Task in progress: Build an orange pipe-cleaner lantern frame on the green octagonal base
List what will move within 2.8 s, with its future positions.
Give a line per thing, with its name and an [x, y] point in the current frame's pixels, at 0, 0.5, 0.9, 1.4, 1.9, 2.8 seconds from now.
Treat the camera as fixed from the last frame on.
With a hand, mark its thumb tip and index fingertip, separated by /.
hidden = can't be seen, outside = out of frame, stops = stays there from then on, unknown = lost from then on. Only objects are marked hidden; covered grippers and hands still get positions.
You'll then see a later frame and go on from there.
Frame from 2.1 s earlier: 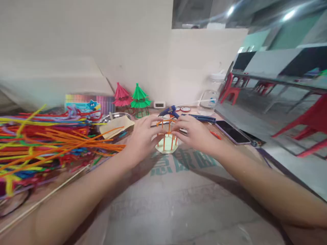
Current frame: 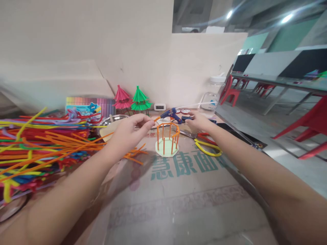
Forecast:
blue hot glue gun: [172, 114] [171, 112] [197, 97] [193, 111] [188, 123] [185, 124]
short orange pipe-cleaner piece: [157, 119] [157, 124] [157, 126] [167, 151] [171, 157] [171, 156]
left hand: [155, 122]/[152, 128] [154, 126]/[153, 131] [154, 129]/[152, 136] [164, 152]/[162, 158] [167, 157]/[167, 161] [167, 158]/[168, 161]
right hand: [184, 121]/[183, 115] [176, 120]/[175, 117] [190, 104]/[191, 110] [196, 123]/[193, 127] [187, 130]/[191, 131] [185, 131]/[185, 131]

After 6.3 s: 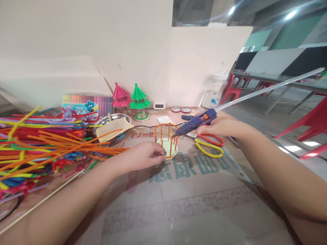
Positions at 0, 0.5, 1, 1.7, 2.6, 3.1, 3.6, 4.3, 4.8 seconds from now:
blue hot glue gun: hidden hidden [190, 107] [174, 116] stops
short orange pipe-cleaner piece: [168, 158] [168, 158] [161, 155] [158, 129] [164, 135] [163, 136] [164, 137] [164, 138] [167, 137]
left hand: [163, 159]/[164, 162] [164, 158]/[164, 163] [156, 155]/[153, 161] [153, 131]/[149, 137] [164, 136]/[160, 139] [166, 145]/[163, 140] [165, 144]/[162, 143] [165, 143]/[162, 143] [166, 142]/[163, 136]

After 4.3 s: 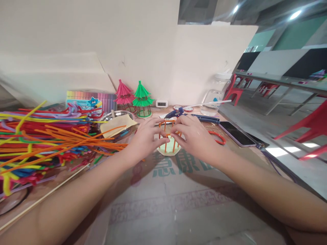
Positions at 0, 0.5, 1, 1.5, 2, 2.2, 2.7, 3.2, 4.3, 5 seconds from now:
left hand: [169, 140]/[166, 139] [170, 137]/[167, 132] [172, 134]/[173, 133] [172, 134]/[172, 134] [173, 137]/[175, 129] [172, 137]/[175, 132] [172, 136]/[176, 131] [173, 139]/[177, 135] [164, 121]/[165, 123] [161, 138]/[166, 138]
right hand: [172, 133]/[172, 135] [180, 142]/[180, 146] [174, 141]/[173, 147] [174, 141]/[174, 148] [174, 141]/[175, 148] [175, 141]/[175, 148] [175, 142]/[175, 148] [175, 142]/[175, 148] [170, 127]/[160, 117] [174, 129]/[173, 131]

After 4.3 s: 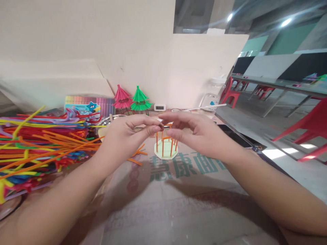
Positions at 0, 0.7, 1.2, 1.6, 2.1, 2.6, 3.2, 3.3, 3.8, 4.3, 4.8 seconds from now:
left hand: [160, 127]/[161, 128] [159, 142]/[163, 143] [163, 145]/[161, 150] [164, 145]/[161, 151] [160, 136]/[153, 140] [163, 137]/[156, 138] [168, 136]/[168, 134] [168, 137]/[169, 135] [168, 136]/[167, 137] [168, 136]/[166, 137] [169, 137]/[169, 136]
right hand: [165, 132]/[156, 123] [171, 133]/[170, 135] [167, 139]/[167, 140] [166, 139]/[167, 141] [175, 144]/[176, 148] [168, 145]/[169, 151] stops

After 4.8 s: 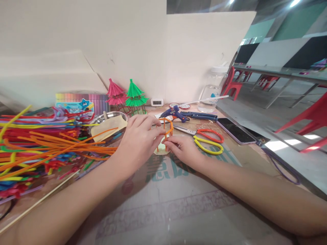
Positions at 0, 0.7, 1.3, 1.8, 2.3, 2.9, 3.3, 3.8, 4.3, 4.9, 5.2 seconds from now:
scissors with red and yellow handles: [202, 137] [202, 137] [202, 137] [202, 137] [200, 136] [208, 121] [192, 130] [192, 132] [192, 132] [201, 126] [195, 131]
left hand: [164, 135]/[165, 134] [159, 145]/[161, 144] [161, 148]/[162, 149] [161, 148]/[162, 150] [158, 149]/[158, 152] [158, 149]/[158, 152] [157, 149]/[158, 152] [158, 148]/[157, 153] [157, 149]/[158, 152] [158, 149]/[159, 152] [162, 151]/[161, 153]
right hand: [165, 143]/[168, 151] [175, 137]/[176, 143] [176, 136]/[167, 130] [176, 136]/[170, 123] [201, 140]/[196, 131] [204, 127]/[203, 116] [188, 143]/[189, 128] [188, 143]/[190, 130] [188, 143]/[190, 131] [193, 129]/[196, 123] [193, 135]/[191, 127]

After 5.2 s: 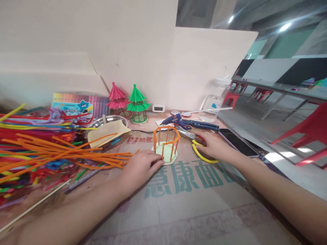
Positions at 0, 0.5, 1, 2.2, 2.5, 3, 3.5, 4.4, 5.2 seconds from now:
left hand: [163, 162]/[163, 163] [162, 158]/[153, 161] [161, 151]/[158, 155] [163, 151]/[162, 146] [163, 150]/[163, 147] [171, 172]/[173, 169] [171, 132]/[167, 136] [142, 142]/[135, 154] [124, 148]/[132, 146]
right hand: [196, 145]/[193, 136] [191, 143]/[193, 150] [177, 153]/[174, 153] [170, 161]/[169, 167] [170, 162]/[169, 166] [170, 160]/[168, 164] [170, 160]/[168, 165] [174, 148]/[172, 149] [182, 145]/[179, 145]

